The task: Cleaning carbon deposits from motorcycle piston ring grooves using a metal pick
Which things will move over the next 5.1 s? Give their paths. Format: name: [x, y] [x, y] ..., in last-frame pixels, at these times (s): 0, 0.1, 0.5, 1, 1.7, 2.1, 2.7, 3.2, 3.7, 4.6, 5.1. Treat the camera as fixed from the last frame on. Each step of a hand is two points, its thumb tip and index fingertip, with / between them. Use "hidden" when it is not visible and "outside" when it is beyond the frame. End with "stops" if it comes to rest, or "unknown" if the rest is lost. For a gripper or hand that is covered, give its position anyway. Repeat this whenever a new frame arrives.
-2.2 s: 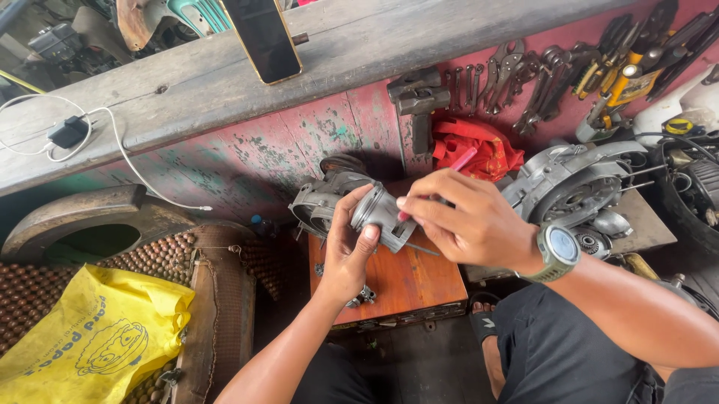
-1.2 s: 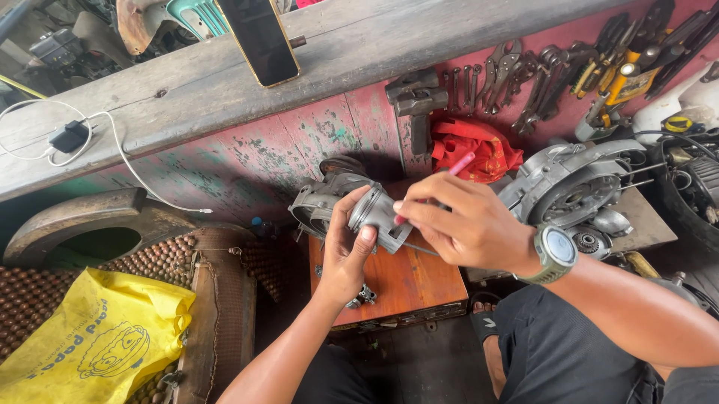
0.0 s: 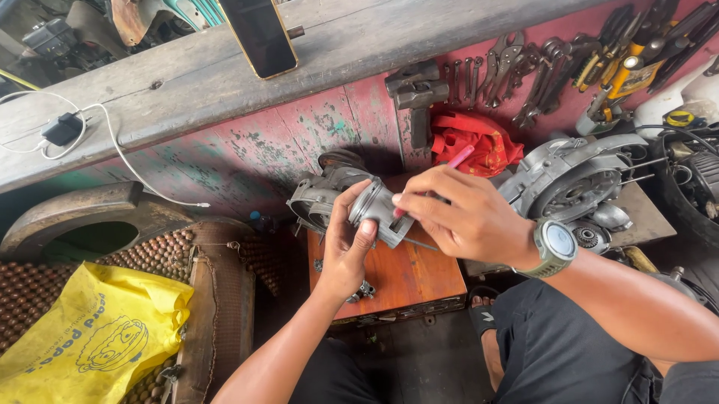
pink-handled pick tool: [434, 182] [433, 182] [431, 190] [432, 183] [433, 182] [435, 180] [433, 187] [432, 191] [432, 186] [427, 195] [431, 188]
left hand: [365, 221]/[361, 182] [364, 221]/[360, 182] [361, 220]/[357, 181] [362, 221]/[358, 181] [359, 220]/[356, 180] [361, 222]/[359, 181] [355, 218]/[355, 180] [354, 218]/[354, 181] [351, 217]/[353, 180] stops
right hand: [412, 206]/[398, 207] [412, 206]/[397, 207] [412, 215]/[396, 217] [412, 209]/[398, 212] [413, 207]/[401, 210] [413, 203]/[401, 207] [412, 211]/[399, 214] [409, 220]/[396, 220] [410, 214]/[397, 215] [410, 226]/[395, 224] [409, 213]/[398, 212]

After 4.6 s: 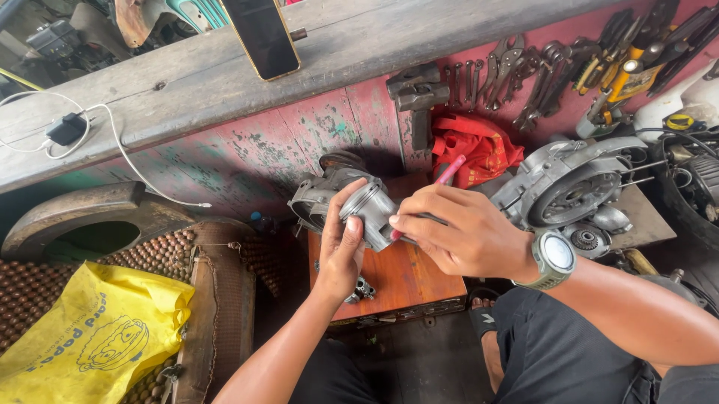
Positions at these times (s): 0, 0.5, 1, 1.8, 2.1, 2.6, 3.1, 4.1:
silver motorcycle piston: [371, 213] [373, 218] [371, 217] [371, 221] stops
left hand: [350, 217]/[357, 183] [349, 221]/[360, 188] [354, 219]/[355, 180] [351, 214]/[368, 186] [349, 213]/[367, 184] [346, 216]/[363, 187] [344, 217]/[367, 201] [346, 207]/[379, 200]
right hand: [412, 226]/[397, 225] [410, 213]/[400, 213] [410, 226]/[396, 225] [407, 212]/[398, 213] [404, 216]/[394, 215] stops

